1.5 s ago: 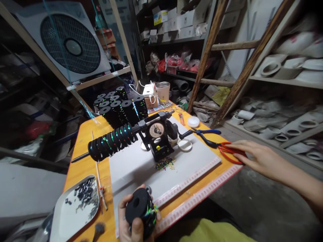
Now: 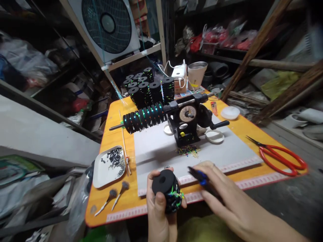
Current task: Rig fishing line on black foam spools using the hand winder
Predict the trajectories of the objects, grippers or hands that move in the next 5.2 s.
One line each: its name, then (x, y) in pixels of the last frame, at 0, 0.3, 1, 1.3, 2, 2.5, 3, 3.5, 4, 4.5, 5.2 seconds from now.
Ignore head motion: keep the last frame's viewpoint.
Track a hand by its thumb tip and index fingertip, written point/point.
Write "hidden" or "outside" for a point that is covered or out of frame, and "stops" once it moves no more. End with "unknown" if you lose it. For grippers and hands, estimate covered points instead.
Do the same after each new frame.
short stack of black foam spools: (168, 193) (161, 200) (150, 192) (155, 196) (160, 192) (157, 195) (157, 190) (158, 190) (156, 195) (164, 199) (167, 202)
single black foam spool: (163, 182) (157, 189) (146, 183) (151, 187) (156, 184) (154, 187) (154, 181) (154, 180) (153, 185) (161, 188) (164, 190)
blue-handled pliers: (203, 180) (189, 197) hidden hidden (242, 129) (244, 134) stops
left hand: (159, 189)/(158, 175) (150, 200)/(152, 181) (148, 192)/(144, 181) (156, 200)/(146, 180) (157, 193)/(150, 176) (157, 196)/(148, 180) (151, 186)/(149, 175) (150, 185)/(149, 175) (153, 194)/(147, 180) (153, 202)/(154, 181) (159, 209)/(158, 183)
right hand: (206, 190)/(194, 170) (188, 199)/(177, 184) unknown

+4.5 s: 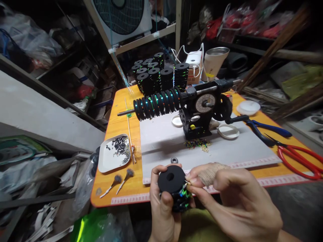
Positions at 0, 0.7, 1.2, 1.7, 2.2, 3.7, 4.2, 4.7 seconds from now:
short stack of black foam spools: (175, 190) (178, 193) (178, 195) (182, 204) (183, 201) (196, 220) (199, 226) (195, 228)
single black foam spool: (171, 179) (175, 181) (177, 184) (182, 192) (180, 184) (193, 192) (195, 195) (194, 198)
left hand: (164, 192)/(163, 171) (171, 200)/(167, 173) (176, 203)/(170, 175) (182, 224)/(176, 183) (175, 201)/(176, 175) (183, 188)/(182, 186) (186, 192)/(188, 194) (185, 195)/(183, 194)
right hand: (197, 189)/(213, 190) (202, 191)/(222, 201) (203, 195)/(217, 206) (200, 199)/(214, 196) (209, 199)/(219, 205) (212, 187)/(217, 209) (230, 198)/(215, 213) (214, 191)/(240, 216)

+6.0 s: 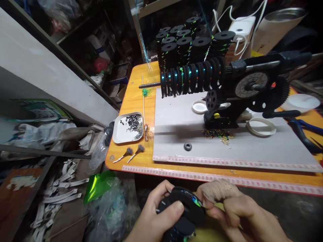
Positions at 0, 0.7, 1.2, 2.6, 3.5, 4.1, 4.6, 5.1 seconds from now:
short stack of black foam spools: (179, 229) (163, 151) hidden (165, 146) stops
single black foam spool: (187, 202) (206, 149) (215, 152) (188, 189) (190, 190) (193, 191) (192, 186) (190, 185)
left hand: (182, 201)/(178, 202) (172, 147)/(169, 148) (186, 137)/(175, 136) (183, 180)/(190, 169) (184, 179)/(191, 167) (186, 174)/(192, 173) (185, 170)/(189, 166) (186, 169)/(187, 165)

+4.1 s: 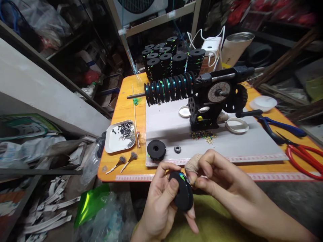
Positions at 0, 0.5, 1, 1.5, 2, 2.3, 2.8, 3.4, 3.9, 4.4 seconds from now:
single black foam spool: (181, 190) (180, 185) (178, 185) (176, 187) (171, 184) (148, 169) (156, 147) (154, 148) (156, 149) (150, 150)
left hand: (174, 175)/(179, 173) (174, 171)/(177, 167) (174, 170)/(175, 166) (175, 185)/(167, 176) (165, 183)/(158, 175) (144, 163)/(144, 157) (152, 139)/(153, 138) (157, 159)/(158, 138) (157, 162)/(161, 135) (161, 168)/(157, 134)
right hand: (197, 175)/(208, 181) (196, 183)/(207, 191) (197, 192)/(192, 197) (187, 189)/(180, 178) (183, 187)/(179, 184) (182, 181)/(176, 175) (196, 173)/(191, 168) (196, 174)/(191, 168) (193, 172)/(186, 166) (189, 168)/(182, 152)

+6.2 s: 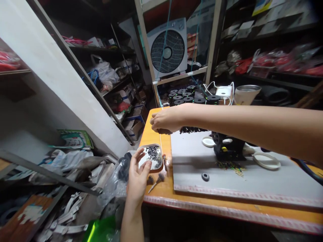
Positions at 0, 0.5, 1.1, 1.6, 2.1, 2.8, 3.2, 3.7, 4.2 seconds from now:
short stack of black foam spools: (164, 130) (173, 126) (173, 125) (124, 136) (200, 42) (231, 95) (227, 97) (222, 100) (219, 101)
long stack of black foam spools: (192, 129) (192, 129) (199, 122) (141, 133) (235, 47) (234, 104) (230, 106) (225, 108) (221, 109)
left hand: (149, 159)/(144, 150) (167, 137)/(162, 128) (170, 135)/(167, 127) (127, 141)/(118, 140) (192, 61)/(201, 31) (224, 91)/(238, 89) (219, 97)/(235, 92) (214, 99)/(230, 94) (211, 100)/(224, 95)
right hand: (164, 129)/(162, 132) (166, 122)/(158, 118) (219, 132)/(201, 111) (150, 142)/(147, 130) (227, 78)/(227, 56) (227, 116)/(227, 111) (226, 118)/(222, 111) (217, 115)/(216, 114) (213, 118)/(213, 115)

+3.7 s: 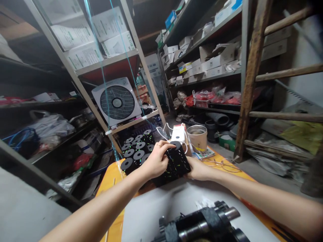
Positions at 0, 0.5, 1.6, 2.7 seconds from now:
right hand: (180, 170)/(179, 166) (177, 175)/(176, 169) (179, 168)/(179, 163) (176, 165)/(176, 160)

